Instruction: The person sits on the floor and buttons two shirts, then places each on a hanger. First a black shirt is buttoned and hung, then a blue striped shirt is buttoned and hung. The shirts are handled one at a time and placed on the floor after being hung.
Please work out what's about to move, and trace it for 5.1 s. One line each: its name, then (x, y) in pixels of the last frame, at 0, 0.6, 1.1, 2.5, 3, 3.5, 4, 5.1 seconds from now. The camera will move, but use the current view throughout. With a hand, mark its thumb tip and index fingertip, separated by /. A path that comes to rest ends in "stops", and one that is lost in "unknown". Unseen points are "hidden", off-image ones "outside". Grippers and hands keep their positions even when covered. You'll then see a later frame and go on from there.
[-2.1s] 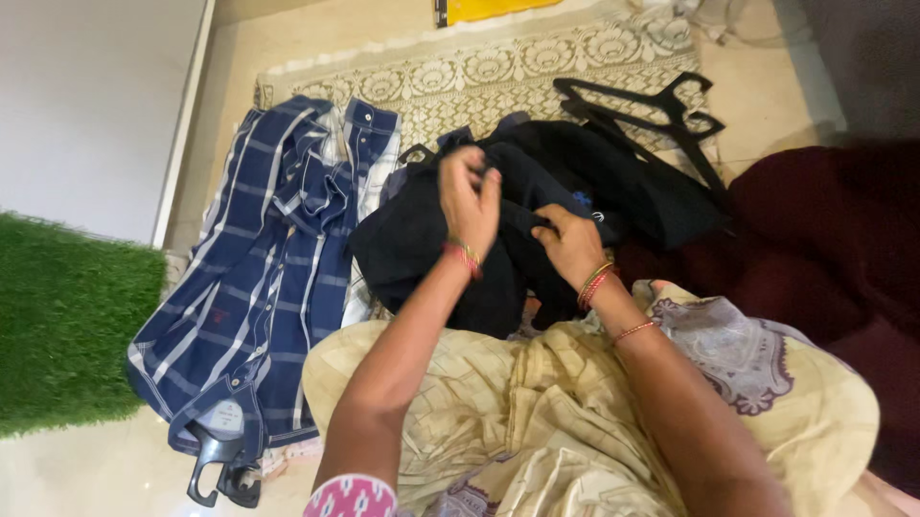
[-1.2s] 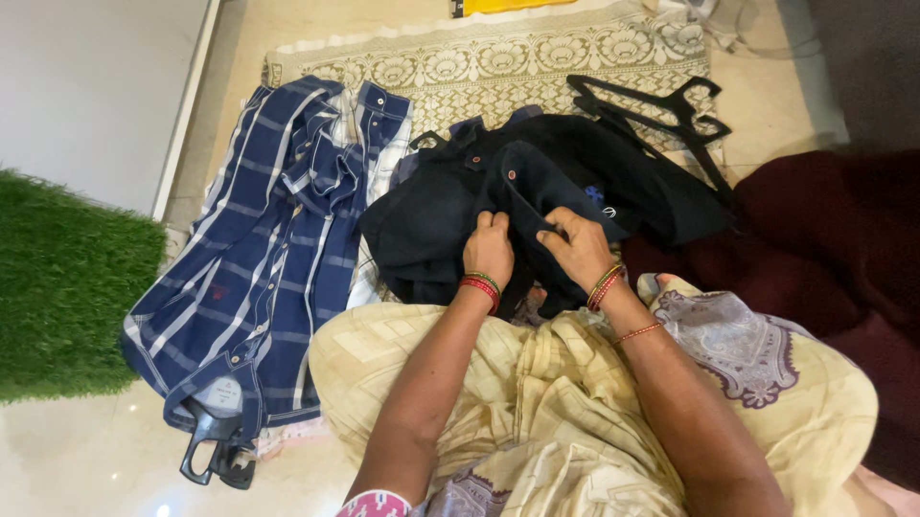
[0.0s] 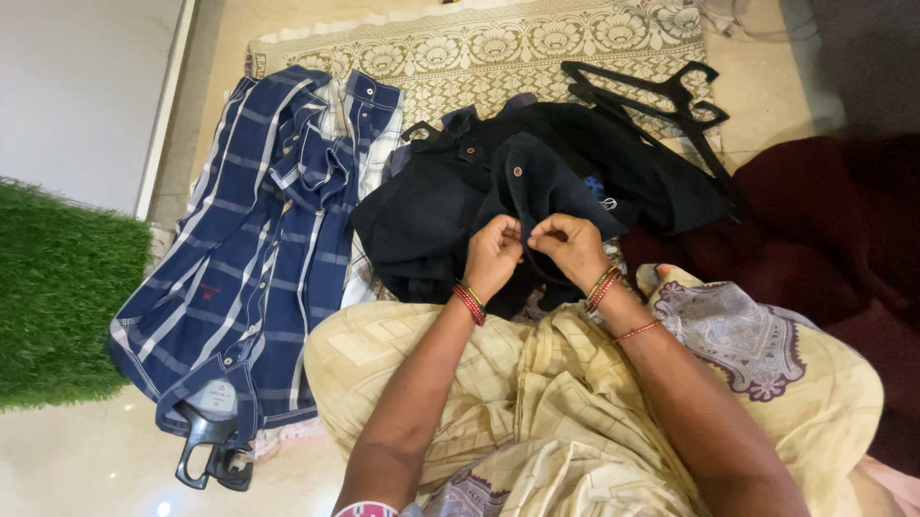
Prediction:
left hand: (520, 240)/(524, 231) (523, 228)/(514, 234) (528, 229)/(521, 234) (497, 238)/(498, 213) (490, 233)/(502, 228) (534, 254)/(536, 247) (538, 246)/(537, 238) (525, 246)/(526, 238)
right hand: (531, 240)/(534, 236) (523, 249)/(533, 243) (535, 231)/(532, 240) (565, 233)/(565, 220) (556, 241)/(560, 230) (556, 243)/(562, 228) (546, 245)/(548, 228) (543, 250)/(538, 231)

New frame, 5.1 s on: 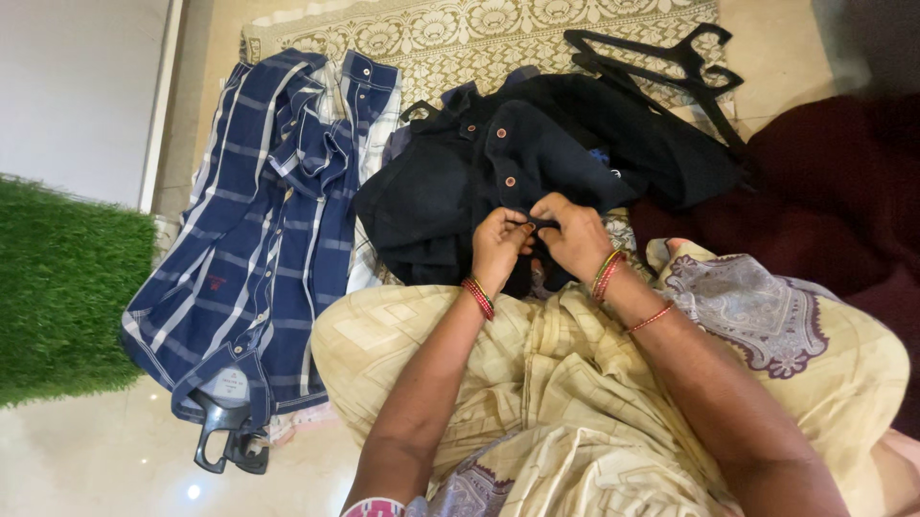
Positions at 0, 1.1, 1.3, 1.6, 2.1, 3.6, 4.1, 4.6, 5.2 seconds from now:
left hand: (526, 227)/(527, 220) (521, 227)/(522, 222) (524, 223)/(521, 222) (524, 223)/(522, 214) (519, 221)/(517, 213) (529, 229)/(530, 220) (538, 234)/(535, 209) (578, 309)/(592, 294) (407, 173)/(388, 175)
right hand: (543, 231)/(538, 212) (537, 229)/(540, 225) (539, 229)/(543, 226) (534, 232)/(536, 233) (533, 234)/(538, 222) (538, 229)/(538, 226) (553, 224)/(554, 220) (542, 224)/(542, 185) (546, 249)/(527, 242)

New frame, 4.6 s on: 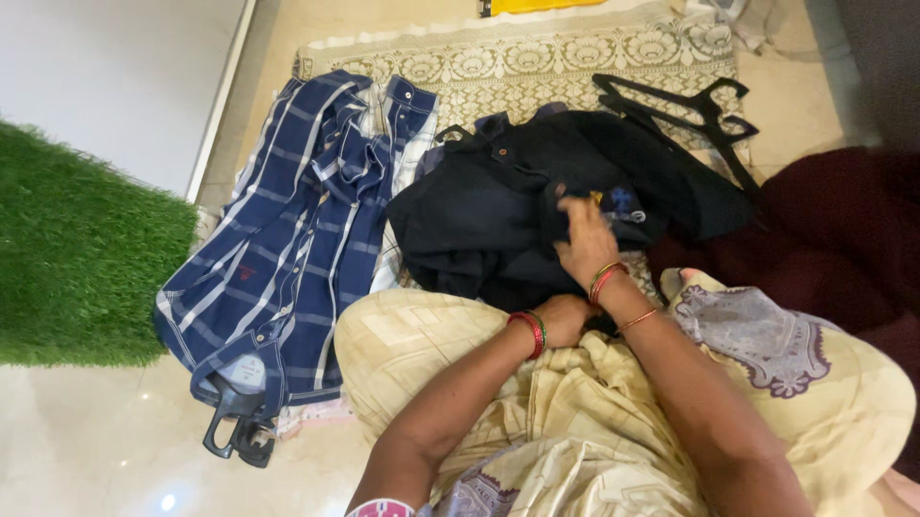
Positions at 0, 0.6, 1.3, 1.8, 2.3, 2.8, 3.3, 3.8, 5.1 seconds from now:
black button-up shirt: (535, 201) (542, 197) (558, 231) (577, 227) (581, 251) (580, 199) (491, 161) (553, 189) (509, 181)
black plastic hanger with a wide neck: (459, 135) (459, 135) (521, 124) (583, 113) (527, 185) (472, 109) (305, 86) (448, 48) (324, 155)
left hand: (585, 331)/(599, 319) (437, 184)/(419, 184) (465, 202)/(460, 190) (441, 221)/(425, 191) (516, 213)/(511, 190) (475, 155)/(460, 138) (338, 134)/(320, 118) (471, 126)/(464, 100) (350, 178)/(341, 160)
right hand: (559, 245)/(564, 208) (559, 270)/(542, 262) (625, 198)/(637, 157) (670, 153)/(680, 118) (642, 187)/(643, 165) (617, 201)/(629, 173) (695, 176)/(687, 170) (462, 311)/(445, 294) (737, 184)/(753, 153)

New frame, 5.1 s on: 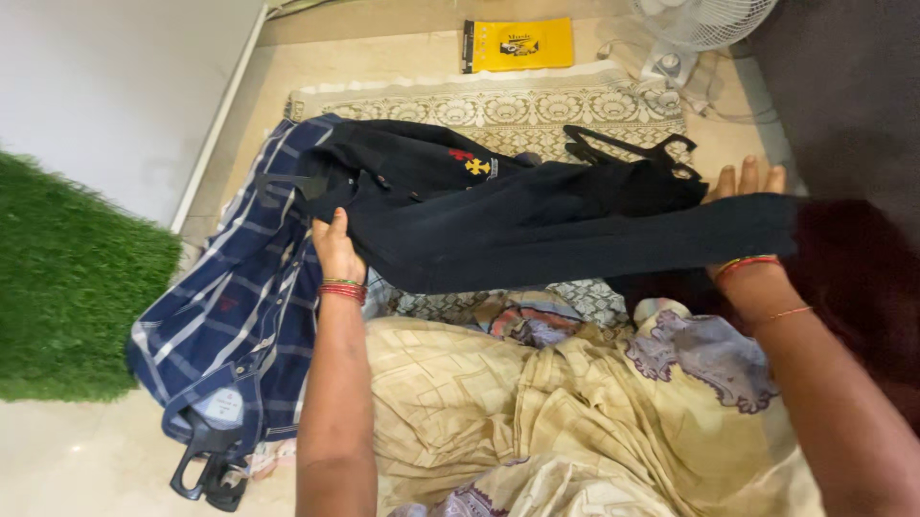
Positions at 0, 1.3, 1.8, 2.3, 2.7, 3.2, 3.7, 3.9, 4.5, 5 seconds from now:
black button-up shirt: (496, 215) (483, 238) (474, 232) (481, 242) (484, 232) (475, 230) (529, 229) (526, 220) (526, 240) (538, 220)
black plastic hanger with a wide neck: (313, 188) (307, 218) (303, 214) (308, 217) (302, 213) (309, 191) (353, 235) (337, 204) (284, 142) (431, 4)
left hand: (343, 209)/(334, 192) (324, 234)/(319, 229) (320, 234)/(314, 227) (323, 238)/(316, 239) (318, 235)/(312, 232) (331, 222)/(309, 206) (375, 253)/(366, 234) (358, 226)/(337, 203) (313, 203)/(263, 158) (418, 116)/(364, 39)
right hand: (699, 223)/(711, 197) (713, 300)/(703, 307) (603, 233)/(614, 205) (607, 251)/(628, 250) (606, 204)/(622, 179) (615, 197)/(614, 171) (626, 113)/(628, 92) (693, 108)/(707, 91) (899, 125)/(900, 118) (722, 225)/(729, 208)

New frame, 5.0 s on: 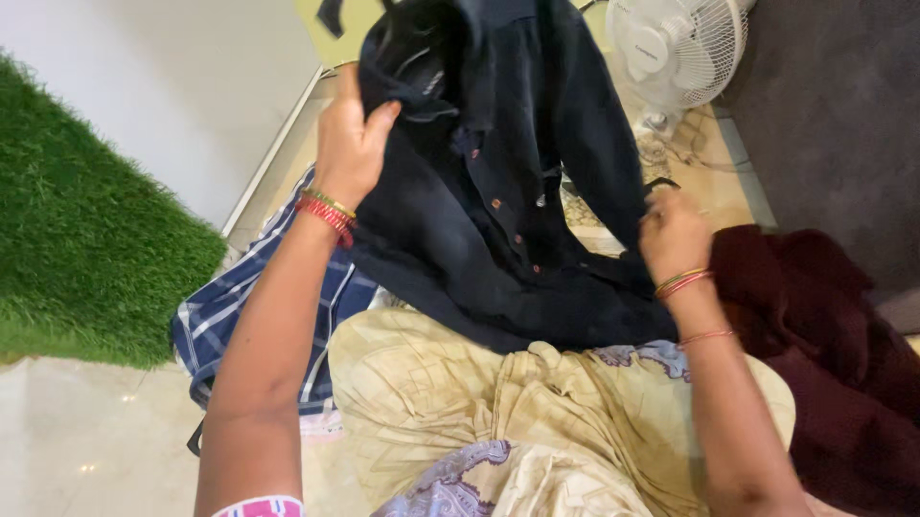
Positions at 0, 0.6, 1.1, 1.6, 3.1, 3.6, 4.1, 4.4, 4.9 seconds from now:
black button-up shirt: (489, 201) (466, 182) (458, 180) (459, 203) (471, 218) (412, 225) (394, 293) (387, 256) (357, 272)
black plastic hanger with a wide neck: (400, 36) (306, 40) (275, 62) (316, 75) (323, 80) (201, 160) (208, 329) (205, 313) (181, 305)
left hand: (390, 111)/(355, 59) (322, 91)/(299, 63) (299, 104)/(274, 84) (335, 110)/(316, 91) (347, 121)/(327, 101) (239, 218)/(205, 175) (238, 352)/(207, 331) (237, 334)/(210, 318) (207, 324)/(190, 308)
right hand: (649, 217)/(653, 203) (661, 252)/(665, 236) (672, 238)/(667, 235) (579, 301)/(577, 277) (482, 340)/(471, 332) (447, 289)/(451, 267) (476, 244)/(483, 218) (468, 227)/(474, 199) (483, 231)/(487, 201)

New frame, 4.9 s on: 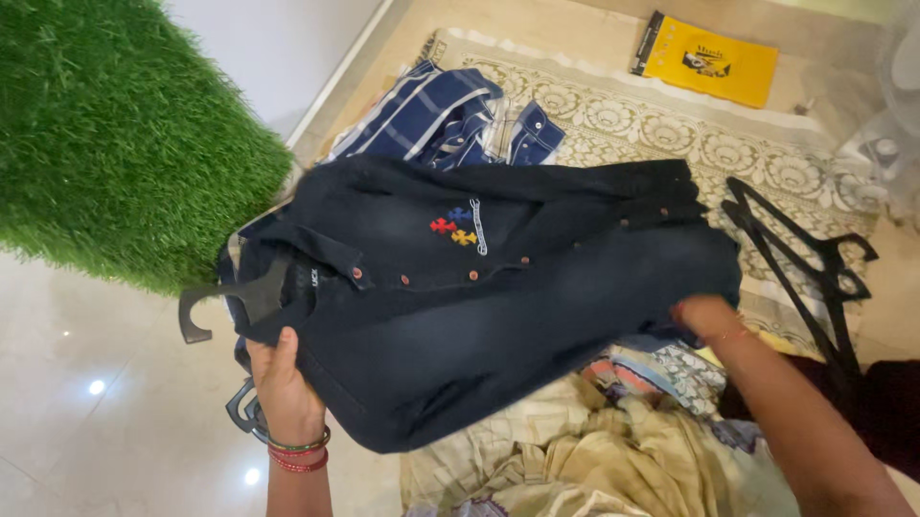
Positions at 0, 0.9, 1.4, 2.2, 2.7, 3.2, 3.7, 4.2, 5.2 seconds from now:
black button-up shirt: (482, 294) (490, 290) (488, 306) (478, 275) (482, 264) (476, 281) (478, 282) (471, 291) (469, 250)
black plastic hanger with a wide neck: (262, 296) (279, 302) (269, 310) (270, 288) (285, 299) (257, 337) (271, 326) (270, 334) (303, 317)
left hand: (291, 331)/(271, 300) (302, 331)/(285, 303) (287, 333)/(282, 301) (291, 308)/(288, 284) (307, 323)/(306, 299) (291, 328)/(296, 319) (299, 326)/(302, 317) (301, 329)/(299, 319) (319, 329)/(323, 318)
right hand: (640, 274)/(658, 234) (756, 326)/(808, 309) (675, 328)/(659, 288) (674, 251)/(666, 231) (644, 294)/(635, 256) (568, 180)/(585, 159) (627, 181)/(636, 172) (617, 194)/(616, 190) (515, 219)/(508, 205)

